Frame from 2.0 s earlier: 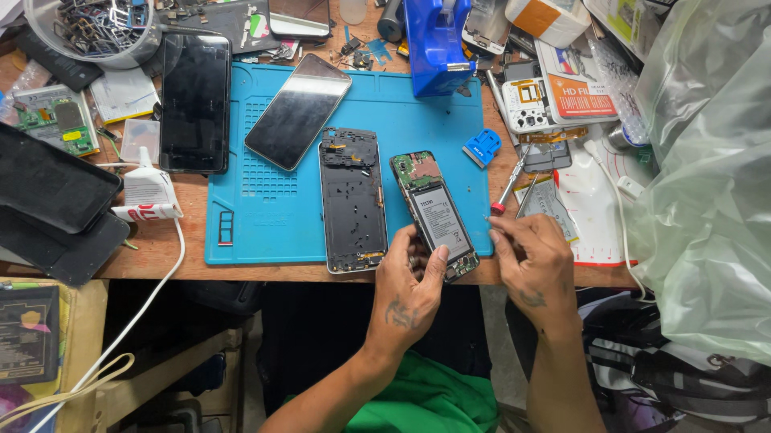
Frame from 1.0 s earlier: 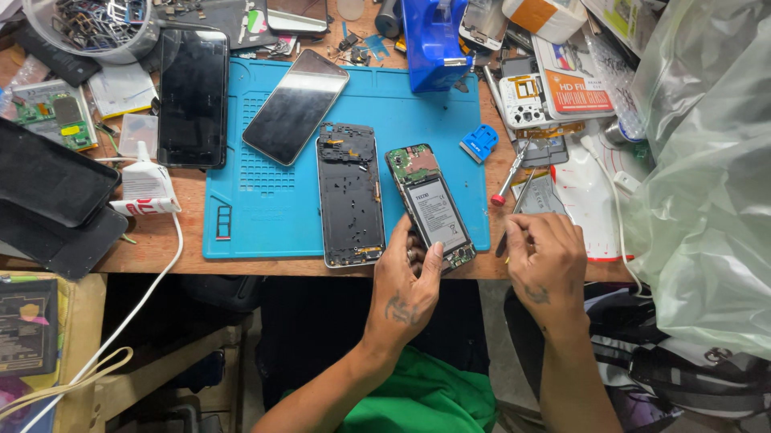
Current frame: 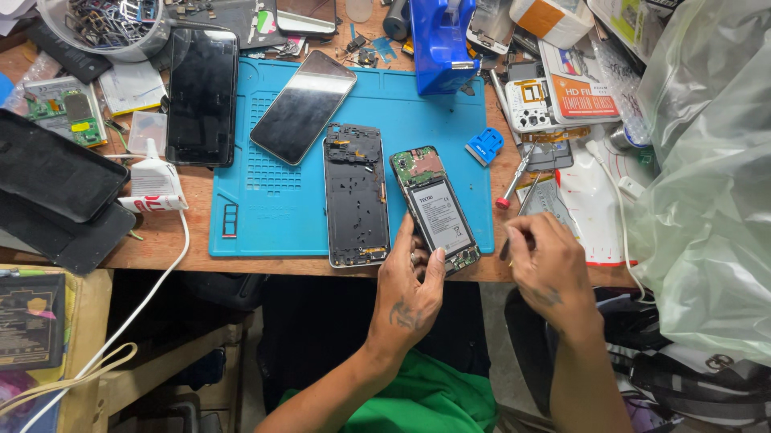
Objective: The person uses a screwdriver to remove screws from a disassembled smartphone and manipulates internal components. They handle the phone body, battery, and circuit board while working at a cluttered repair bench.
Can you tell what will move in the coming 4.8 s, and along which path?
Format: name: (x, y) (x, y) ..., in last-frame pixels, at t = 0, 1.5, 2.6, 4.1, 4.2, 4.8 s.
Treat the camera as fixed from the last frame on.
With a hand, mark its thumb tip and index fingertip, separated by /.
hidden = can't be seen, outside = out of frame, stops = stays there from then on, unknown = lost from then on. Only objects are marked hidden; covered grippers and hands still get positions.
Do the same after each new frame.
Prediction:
left hand: (442, 250)/(415, 203) (437, 287)/(408, 234) (424, 284)/(408, 234) (501, 274)/(491, 272) (476, 270)/(464, 273) (279, 262)/(267, 263)
right hand: (516, 232)/(516, 228) (560, 284)/(577, 292) (442, 277)/(468, 234) (521, 153)/(536, 152) (512, 152)/(527, 149) (435, 176)/(449, 163)

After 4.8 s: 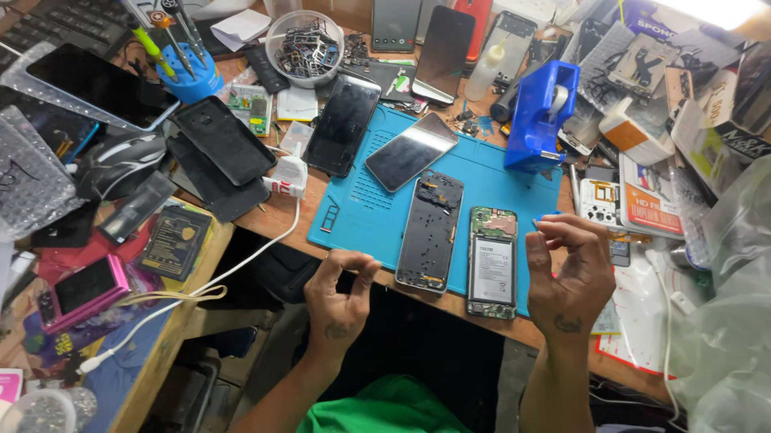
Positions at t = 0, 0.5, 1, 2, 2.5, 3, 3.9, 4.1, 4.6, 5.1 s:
left hand: (380, 263)/(369, 261) (373, 215)/(378, 214) (330, 189)/(340, 190) (407, 257)/(398, 236) (433, 292)/(415, 232) (423, 277)/(407, 229) (511, 328)/(520, 294) (512, 324)/(521, 295) (511, 325)/(518, 295) (507, 324)/(508, 295)
right hand: (531, 233)/(546, 226) (417, 282)/(435, 243) (318, 341)/(354, 285) (488, 289)/(510, 257) (506, 293)/(526, 274) (519, 305)/(544, 280) (536, 317)/(555, 294) (546, 315)/(563, 295) (572, 305)/(590, 290) (590, 307)/(608, 290)

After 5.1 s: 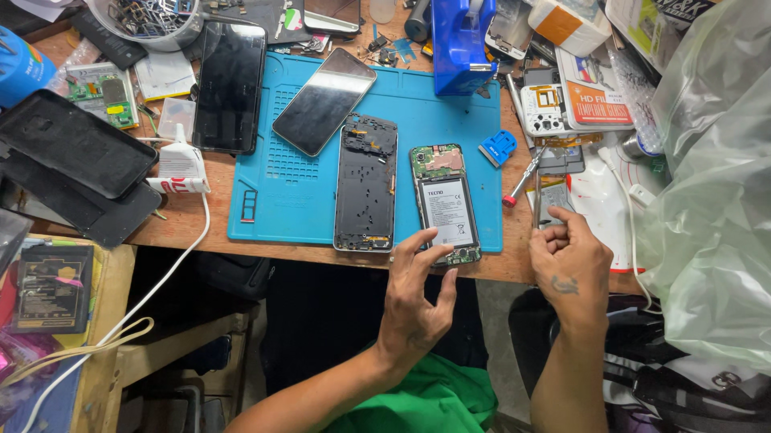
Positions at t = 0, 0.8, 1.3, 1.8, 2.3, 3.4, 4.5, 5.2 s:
metal tweezers: (537, 202) (550, 236) (528, 232) (524, 224) (519, 214) (499, 161) (567, 218) (557, 227)
left hand: (455, 275)/(448, 247) (454, 289)/(435, 239) (450, 288)/(433, 239) (451, 289)/(434, 240) (451, 291)/(434, 240) (453, 290)/(434, 237) (448, 293)/(434, 241) (474, 261)/(478, 245)
right hand: (536, 233)/(551, 210) (531, 240)/(536, 235) (502, 228)/(517, 221) (495, 222)/(507, 218) (493, 215)/(502, 209) (476, 162)/(482, 159) (549, 217)/(557, 210) (543, 211)/(535, 227)

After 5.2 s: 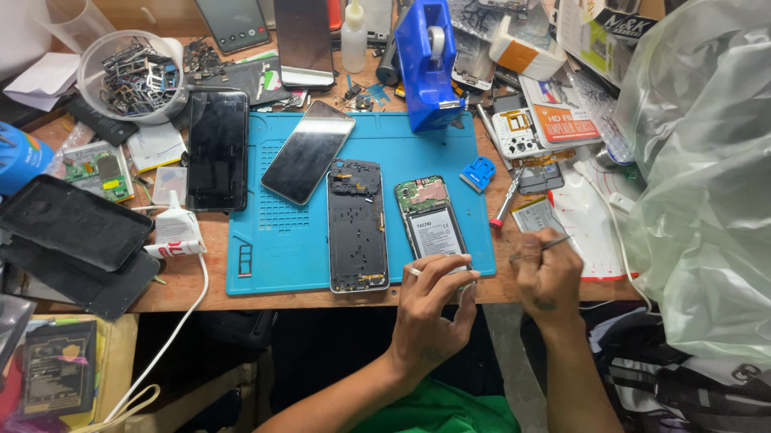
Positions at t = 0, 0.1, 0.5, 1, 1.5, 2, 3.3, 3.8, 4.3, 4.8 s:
metal tweezers: (543, 247) (543, 238) (549, 250) (533, 269) (562, 239) (547, 218) (510, 226) stops
left hand: (469, 290)/(470, 275) (472, 282)/(472, 270) (464, 277)/(463, 263) (460, 277)/(460, 265) (461, 278)/(460, 266) (461, 277)/(461, 265) (456, 275)/(458, 266) (455, 274)/(457, 264) (458, 293)/(458, 276) (462, 329)/(425, 272)
right hand: (529, 232)/(524, 248) (518, 233)/(516, 248) (511, 231)/(515, 234) (506, 233)/(516, 227) (532, 232)/(527, 237) (520, 230)/(542, 214) (540, 257)/(550, 250) (484, 258)/(487, 243) (478, 258)/(482, 243) (477, 259)/(481, 251)

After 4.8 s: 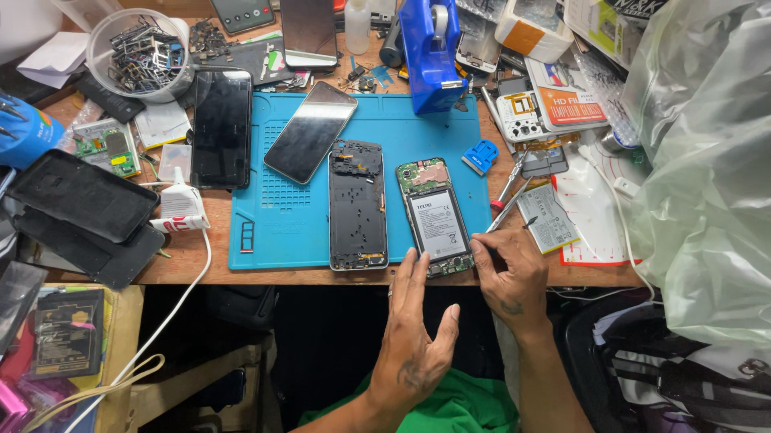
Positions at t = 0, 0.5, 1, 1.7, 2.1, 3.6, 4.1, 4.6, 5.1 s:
opened smartphone with exposed battery and green board: (435, 218) (439, 215) (439, 219) (448, 286) (464, 260) (468, 247) stops
left hand: (455, 310)/(420, 254) (444, 273)/(412, 226) (446, 264)/(426, 226) (423, 256)/(435, 237) (439, 228)/(439, 203) (441, 253)/(445, 225) (445, 254)/(448, 227) (443, 255)/(446, 228) (440, 258)/(443, 229)
right hand: (473, 242)/(477, 235) (475, 241)/(475, 235) (477, 246)/(477, 239) (497, 269)/(509, 227) (489, 259)/(483, 245) (501, 250)/(492, 242) (503, 248)/(492, 240) (499, 247)/(487, 238) (497, 247)/(486, 236)

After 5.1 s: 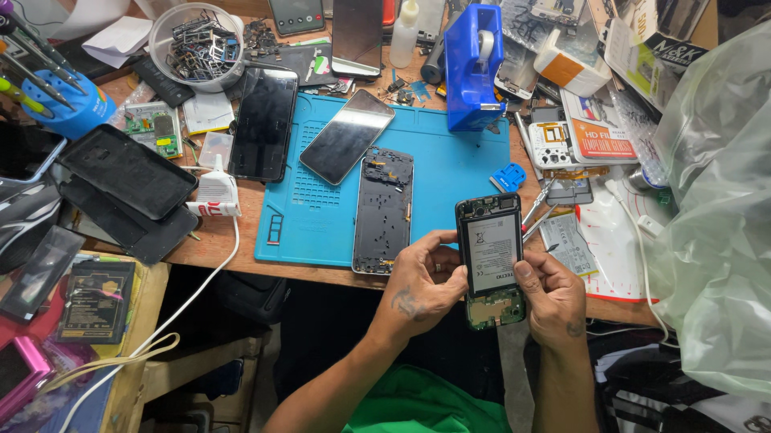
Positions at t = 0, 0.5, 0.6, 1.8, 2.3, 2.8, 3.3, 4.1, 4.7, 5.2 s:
opened smartphone with exposed battery and green board: (492, 261) (491, 260) (490, 260) (486, 242) (485, 236) (478, 243) (474, 252) stops
metal tweezers: (536, 224) (536, 224) (536, 224) (536, 224) (536, 224) (536, 224) (536, 224) (538, 244) (555, 247) (563, 243)
silver screwdriver with red cap: (535, 204) (535, 204) (535, 204) (535, 204) (535, 204) (535, 204) (535, 204) (545, 203) (566, 208) (566, 208)
left hand: (468, 268)/(473, 241) (468, 267)/(471, 240) (467, 266)/(470, 237) (469, 264)/(472, 234) (478, 267)/(473, 241) (477, 263)/(468, 246) (466, 256)/(461, 246) (462, 257)/(459, 244) (462, 255)/(459, 243) (458, 249)/(461, 240)
right hand: (521, 266)/(511, 254) (521, 266)/(510, 254) (519, 263)/(508, 251) (485, 277)/(510, 214) (478, 276)/(510, 204) (488, 274)/(504, 213) (538, 216)/(546, 192) (528, 235)/(532, 225) (566, 240)/(567, 225) (550, 250)/(555, 238)

